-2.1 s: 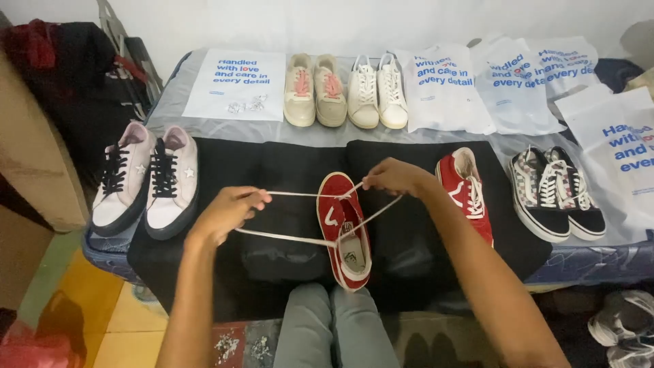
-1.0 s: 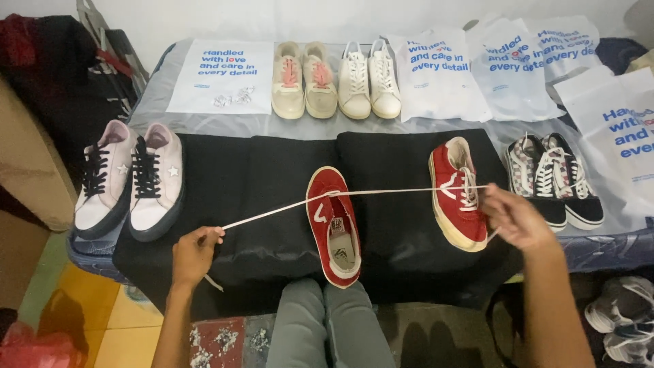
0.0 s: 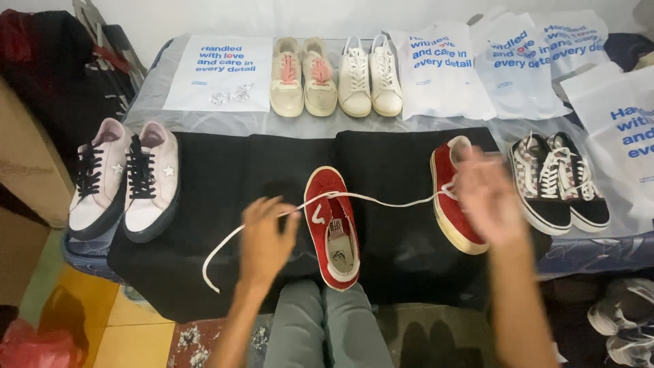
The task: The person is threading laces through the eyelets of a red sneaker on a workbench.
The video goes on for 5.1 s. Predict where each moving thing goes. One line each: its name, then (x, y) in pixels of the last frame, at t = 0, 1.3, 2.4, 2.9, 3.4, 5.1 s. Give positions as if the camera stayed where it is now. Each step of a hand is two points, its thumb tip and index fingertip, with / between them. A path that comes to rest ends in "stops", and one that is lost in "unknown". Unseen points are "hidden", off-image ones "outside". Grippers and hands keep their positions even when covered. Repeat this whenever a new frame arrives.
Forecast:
white shoelace: (332, 194) (335, 191) (331, 194) (330, 204) stops
left hand: (296, 215)/(295, 213) (337, 205)/(336, 199) (338, 207)/(335, 200) (330, 212)/(335, 208) (335, 216)/(331, 211) (279, 351)/(271, 337)
right hand: (490, 165)/(489, 156) (346, 190)/(344, 187) (341, 191)/(340, 190) (334, 221)/(331, 210) (340, 238)/(334, 210) (346, 237)/(340, 206)

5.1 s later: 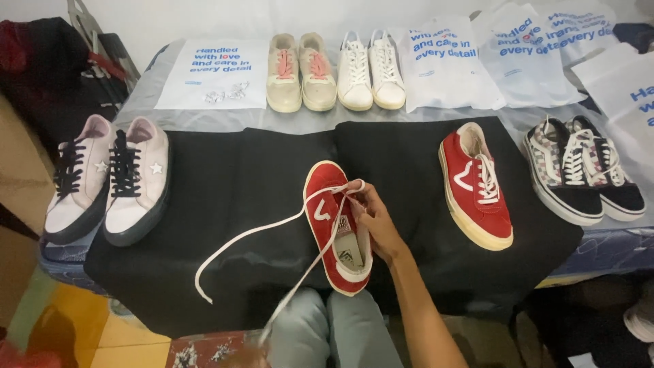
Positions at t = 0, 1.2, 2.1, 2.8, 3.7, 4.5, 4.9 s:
left hand: (279, 356)/(269, 340) (344, 206)/(338, 207) (344, 219)/(347, 218) (346, 234)/(352, 234) (354, 278)/(356, 284) (334, 225)/(326, 208) (314, 221)/(316, 210)
right hand: (354, 225)/(346, 190) (357, 192)/(351, 188) (361, 190)/(355, 190) (344, 214)/(344, 190) (351, 214)/(343, 190) (354, 217)/(339, 205) (356, 217)/(342, 211)

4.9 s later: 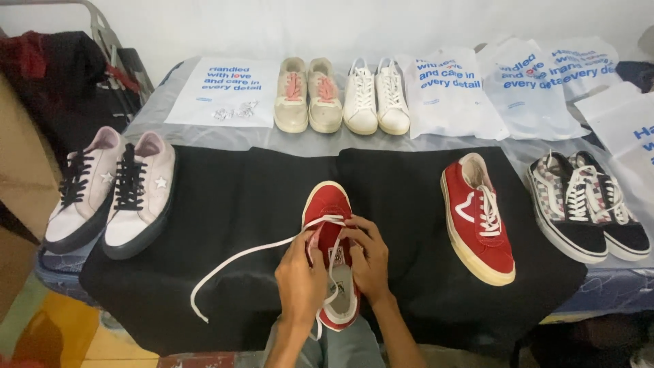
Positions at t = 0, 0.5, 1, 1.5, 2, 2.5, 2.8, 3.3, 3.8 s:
white shoelace: (329, 219) (329, 218) (329, 218) (325, 220) (317, 217) (301, 220) (300, 221) (311, 222) (305, 213)
left hand: (313, 245)/(315, 232) (331, 246)/(323, 232) (318, 227)/(319, 224) (316, 221)/(326, 232) (305, 219)/(318, 226) (190, 243)/(198, 237) (81, 267)/(66, 274) (194, 201)/(206, 210) (313, 217)/(316, 210)
right hand: (355, 242)/(341, 235) (355, 241)/(341, 236) (355, 244)/(345, 245) (331, 231)/(330, 230) (336, 228)/(324, 220) (330, 227)/(324, 220) (325, 223)/(321, 220) (326, 220)/(320, 220) (333, 222)/(322, 218)

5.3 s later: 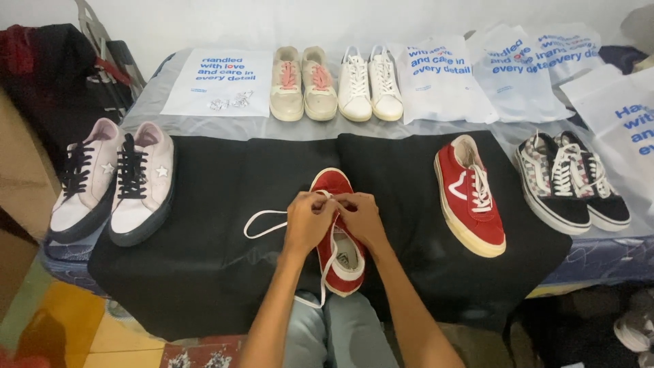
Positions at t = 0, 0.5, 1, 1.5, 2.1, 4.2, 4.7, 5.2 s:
white shoelace: (323, 196) (323, 198) (328, 198) (334, 208) (333, 211) (334, 214) (336, 213) (336, 208)
left hand: (333, 203)/(329, 200) (330, 219)/(328, 198) (328, 221)/(326, 199) (325, 220)/(324, 208) (323, 219)/(326, 204) (327, 221)/(325, 193) (327, 215)/(326, 194) (331, 208)/(337, 201)
right hand: (332, 202)/(329, 198) (333, 205)/(332, 203) (340, 211)/(338, 210) (398, 306)/(390, 307) outside unknown

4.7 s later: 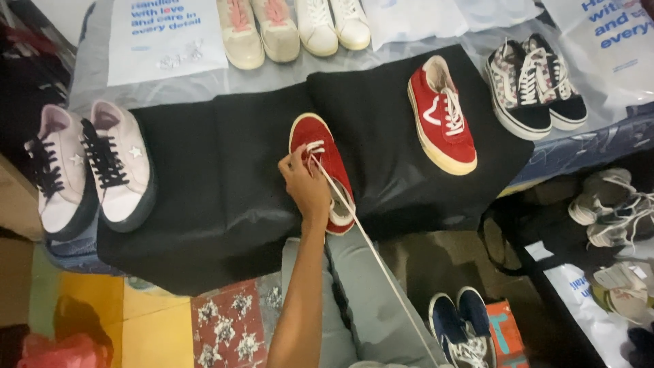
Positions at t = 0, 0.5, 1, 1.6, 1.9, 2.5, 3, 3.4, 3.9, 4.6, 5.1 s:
white shoelace: (319, 163) (318, 159) (320, 151) (321, 152) (317, 155) (317, 154) (317, 155) (315, 157) (313, 148) stops
left hand: (310, 166)/(306, 146) (313, 160)/(318, 152) (318, 156)/(319, 149) (319, 153)/(324, 154) (311, 148)/(315, 151) (304, 143)/(313, 151) (278, 148)/(287, 153) (251, 160)/(260, 161) (181, 171)/(190, 174) (128, 193)/(135, 194) (318, 152)/(316, 158)

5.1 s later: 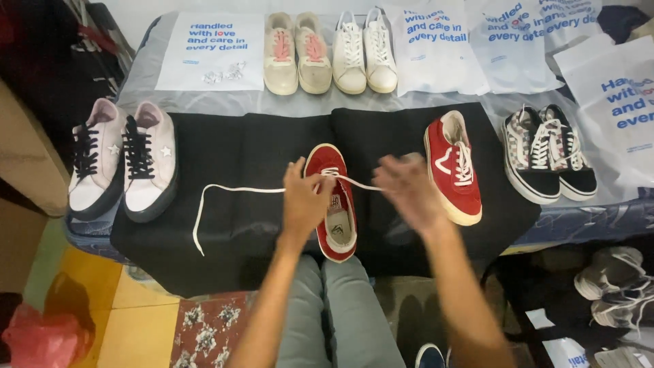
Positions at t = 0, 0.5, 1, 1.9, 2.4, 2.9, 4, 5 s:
left hand: (332, 181)/(329, 185) (334, 186)/(335, 179) (331, 185)/(335, 182) (337, 189)/(334, 192) (315, 241)/(319, 250) (285, 275)/(298, 284) (262, 345)/(270, 316) (267, 353)/(262, 354)
right hand: (412, 164)/(406, 161) (345, 168)/(342, 166) (343, 171)/(341, 171) (342, 200)/(340, 174) (346, 194)/(340, 180) (346, 194)/(339, 181) (341, 177)/(333, 180) (333, 185)/(336, 179)

